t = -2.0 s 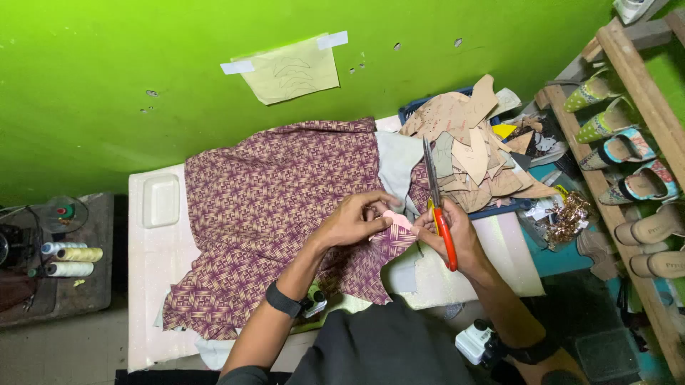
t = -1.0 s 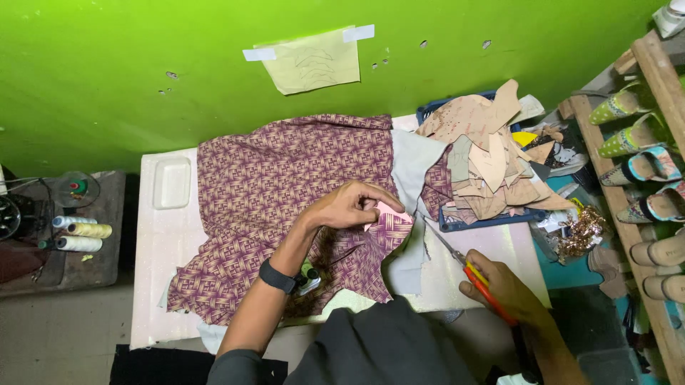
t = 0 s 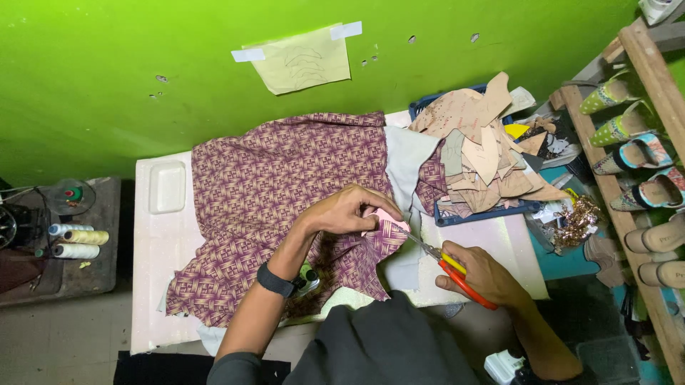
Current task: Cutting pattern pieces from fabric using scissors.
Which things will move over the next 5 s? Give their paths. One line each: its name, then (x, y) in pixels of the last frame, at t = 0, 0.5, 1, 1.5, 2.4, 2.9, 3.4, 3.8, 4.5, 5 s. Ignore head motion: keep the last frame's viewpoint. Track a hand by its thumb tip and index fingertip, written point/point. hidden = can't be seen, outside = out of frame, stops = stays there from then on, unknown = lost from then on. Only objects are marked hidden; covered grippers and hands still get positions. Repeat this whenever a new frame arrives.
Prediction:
left hand: (370, 224)/(400, 218) (371, 225)/(399, 218) (371, 226)/(399, 219) (375, 227)/(401, 221) (373, 231)/(403, 224) (374, 232)/(402, 225) (373, 233)/(405, 229) (376, 236)/(405, 230) (373, 241)/(407, 233) (373, 241)/(407, 233)
right hand: (436, 283)/(452, 265) (435, 283)/(453, 269) (436, 285)/(457, 273) (435, 285)/(453, 268) (431, 293)/(450, 267) (434, 292)/(456, 272) (437, 297)/(460, 273) (438, 292)/(459, 274) (451, 285)/(455, 278) (445, 287)/(456, 277)

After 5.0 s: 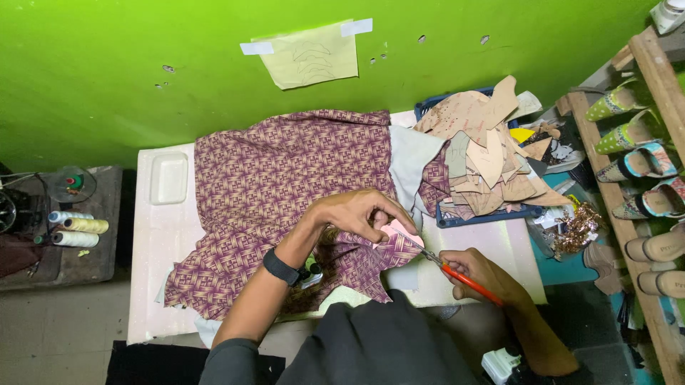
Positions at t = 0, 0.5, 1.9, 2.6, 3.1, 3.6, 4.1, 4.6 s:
orange and yellow handled scissors: (440, 263) (438, 265) (451, 266) (422, 214) (429, 200) (408, 186) (402, 195) (408, 200)
small pink pattern template: (397, 226) (401, 231) (388, 219) (397, 228) (403, 219) (381, 207) (370, 211) (388, 237)
left hand: (379, 239)/(413, 232) (384, 246)/(417, 239) (366, 230)/(402, 192) (381, 235)/(406, 191) (393, 235)/(389, 202) (400, 253)/(412, 238) (373, 231)/(364, 214) (382, 247)/(373, 232)
right hand: (447, 288)/(460, 278) (444, 290)/(452, 279) (462, 307)/(462, 276) (407, 234)/(413, 223) (414, 223)/(423, 213) (391, 212)/(400, 204) (380, 219)/(391, 213) (385, 225)/(395, 219)

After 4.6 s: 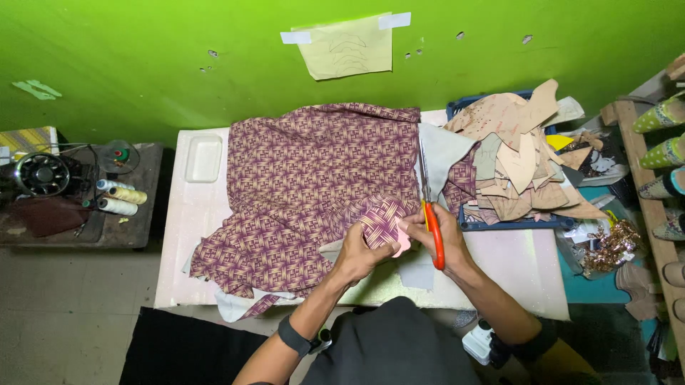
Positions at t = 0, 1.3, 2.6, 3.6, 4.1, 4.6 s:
orange and yellow handled scissors: (427, 201) (452, 194) (444, 199) (437, 201) stops
left hand: (397, 246)/(389, 230) (387, 220)/(392, 212) (386, 224)/(364, 208) (399, 237)/(397, 223) (401, 239)/(401, 222) (395, 241)/(403, 223)
right hand: (402, 224)/(412, 219) (418, 215)/(434, 208) (412, 219)/(427, 213) (408, 227)/(423, 220) stops

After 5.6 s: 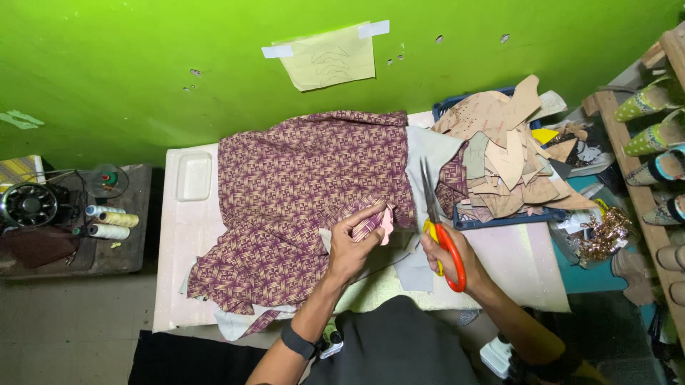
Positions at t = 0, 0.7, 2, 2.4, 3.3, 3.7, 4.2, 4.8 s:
orange and yellow handled scissors: (435, 222) (416, 254) (412, 253) (412, 253) (411, 252) (410, 250) (410, 253) (406, 253)
left hand: (381, 231)/(383, 206) (377, 224)/(374, 197) (379, 230)/(375, 197) (379, 227)/(369, 192) stops
right hand: (422, 236)/(427, 245) (417, 269)/(422, 276) (423, 269)/(421, 279) (416, 269)/(420, 276) (410, 265)/(414, 273) (414, 268)/(415, 275) (413, 269)/(415, 277) (420, 262)/(407, 278)

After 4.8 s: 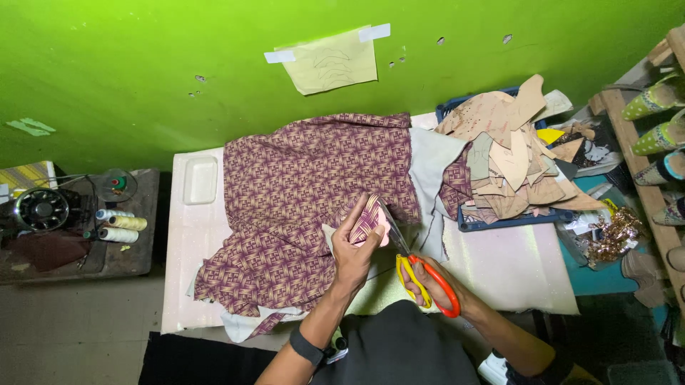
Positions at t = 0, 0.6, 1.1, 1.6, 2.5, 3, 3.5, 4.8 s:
orange and yellow handled scissors: (407, 256) (407, 258) (407, 256) (410, 257) (411, 258) (413, 260) (436, 272) (422, 203)
small pink pattern template: (383, 224) (386, 224) (387, 223) (387, 223) (390, 227) (389, 228) (368, 231) (372, 236)
left hand: (383, 227)/(367, 195) (385, 227)/(369, 195) (386, 226)/(371, 193) (386, 227)/(373, 193) (390, 231)/(376, 195) (389, 231)/(375, 193) (366, 236)/(363, 197) (348, 223)/(351, 223)
right hand: (421, 264)/(409, 280) (421, 266)/(410, 284) (417, 261)/(409, 282) (418, 266)/(416, 287) (428, 264)/(411, 285) (422, 261)/(415, 288) (439, 285)/(448, 296) (395, 227)/(407, 221)

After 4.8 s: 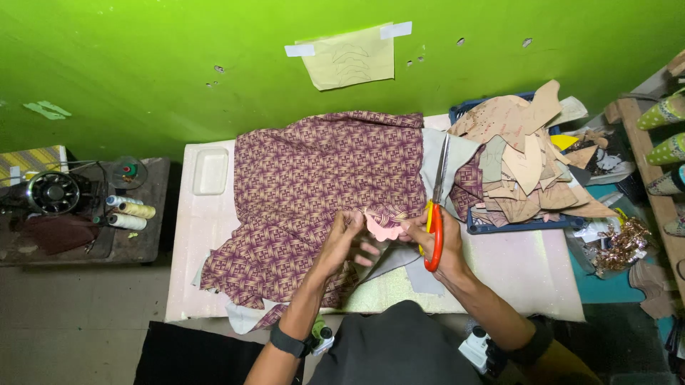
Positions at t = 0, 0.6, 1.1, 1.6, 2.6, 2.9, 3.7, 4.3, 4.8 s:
orange and yellow handled scissors: (436, 201) (428, 207) (424, 215) (415, 232) (403, 260) (398, 255) (399, 254) (403, 257) (403, 258)
small pink pattern template: (382, 231) (373, 223) (362, 222) (358, 219) (336, 206) (337, 208) (344, 212) stops
left hand: (360, 216)/(361, 217) (382, 231)/(385, 229) (369, 233)/(373, 224) (365, 230)/(369, 220) (345, 218)/(346, 203) (347, 219)/(349, 211) (353, 225)/(353, 217) (356, 231)/(354, 227) (357, 230)/(337, 228)
right hand: (407, 224)/(419, 219) (406, 226)/(413, 225) (401, 238)/(409, 227) (395, 252)/(410, 248) (408, 267)/(415, 283) (406, 262)/(408, 276) (400, 275)/(412, 271) (413, 276)/(415, 273) (413, 275)/(415, 276)

